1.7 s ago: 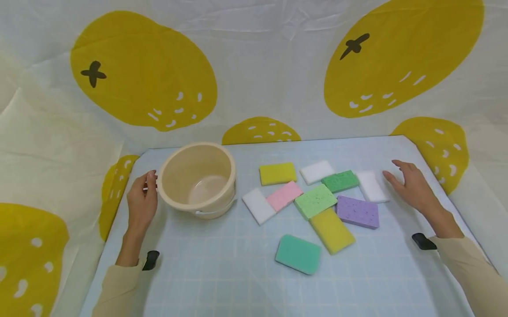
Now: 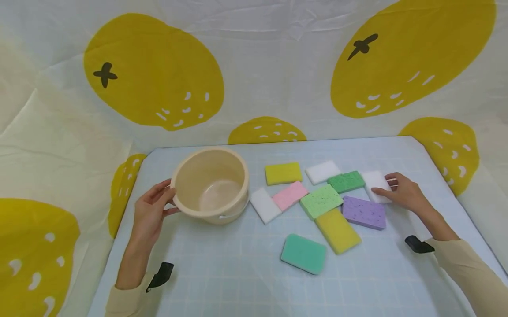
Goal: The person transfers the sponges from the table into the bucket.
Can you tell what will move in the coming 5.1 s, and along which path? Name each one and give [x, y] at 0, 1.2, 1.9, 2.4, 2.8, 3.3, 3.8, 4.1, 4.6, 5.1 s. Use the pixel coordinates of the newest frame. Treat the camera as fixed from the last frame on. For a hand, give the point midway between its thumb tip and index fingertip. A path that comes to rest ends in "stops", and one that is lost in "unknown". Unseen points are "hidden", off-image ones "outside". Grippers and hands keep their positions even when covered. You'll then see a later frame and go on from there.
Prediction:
white sponge: [377, 187] [367, 165] [349, 153] [331, 147] [314, 143] [287, 145] [262, 147] [247, 150] [227, 161] [215, 175]
right hand: [384, 185] [377, 158] [359, 146] [339, 140] [322, 136] [294, 138] [267, 140] [252, 142] [230, 153] [216, 167]

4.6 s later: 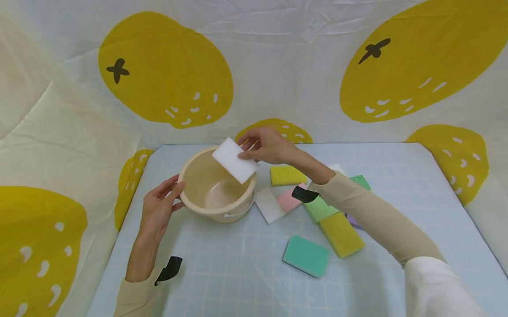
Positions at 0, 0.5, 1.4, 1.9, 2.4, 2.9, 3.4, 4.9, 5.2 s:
white sponge: [235, 160] [223, 173] [221, 195] [222, 198] stops
right hand: [238, 152] [223, 165] [217, 188] [220, 194] [222, 193] [217, 179] [221, 170] [274, 156] [280, 157]

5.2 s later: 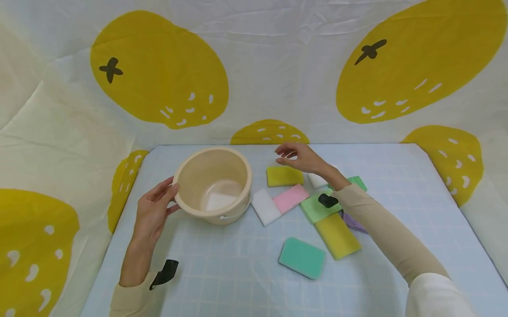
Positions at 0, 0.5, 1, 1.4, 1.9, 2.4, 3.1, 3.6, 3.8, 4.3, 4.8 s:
thin yellow sponge: [285, 176] [285, 176] [285, 176] [284, 176] [286, 174] [284, 169] [279, 157] [269, 148] [261, 144] [241, 152] [224, 163]
right hand: [276, 158] [280, 164] [279, 170] [279, 171] [282, 168] [284, 162] [281, 150] [274, 140] [267, 136] [244, 143] [228, 155]

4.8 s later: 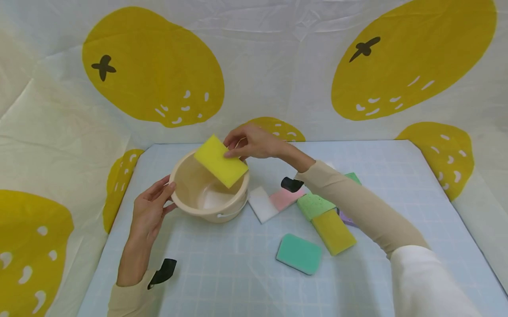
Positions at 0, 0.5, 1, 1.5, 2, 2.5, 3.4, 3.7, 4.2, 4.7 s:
thin yellow sponge: [221, 161] [212, 175] [209, 189] [214, 195] stops
right hand: [224, 153] [213, 168] [207, 181] [210, 189] [213, 192] [211, 190] [213, 175] [219, 171] [235, 170] [252, 177]

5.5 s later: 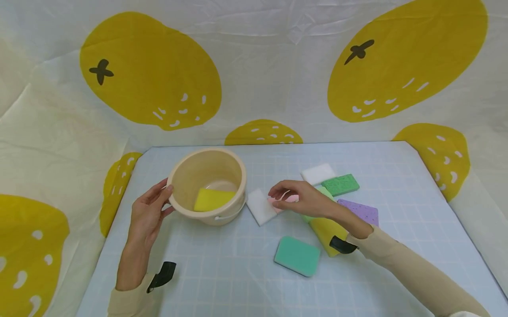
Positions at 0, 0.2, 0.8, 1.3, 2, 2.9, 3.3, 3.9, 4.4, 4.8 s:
teal scouring sponge: [297, 256] [297, 256] [297, 256] [297, 255] [298, 259] [289, 239] [283, 225] [271, 203] [258, 183] [245, 173]
right hand: [271, 203] [276, 209] [285, 232] [287, 249] [287, 249] [287, 224] [281, 209] [272, 187] [261, 166] [249, 157]

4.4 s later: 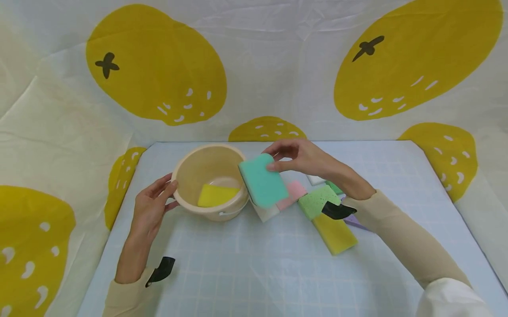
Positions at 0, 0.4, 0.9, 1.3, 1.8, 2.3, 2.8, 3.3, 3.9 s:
teal scouring sponge: [264, 180] [251, 170] [235, 162] [223, 163] [220, 170] [218, 172] [218, 174] [220, 178] [223, 179]
right hand: [267, 164] [255, 154] [238, 147] [224, 148] [215, 155] [208, 163] [205, 166] [206, 171] [213, 168]

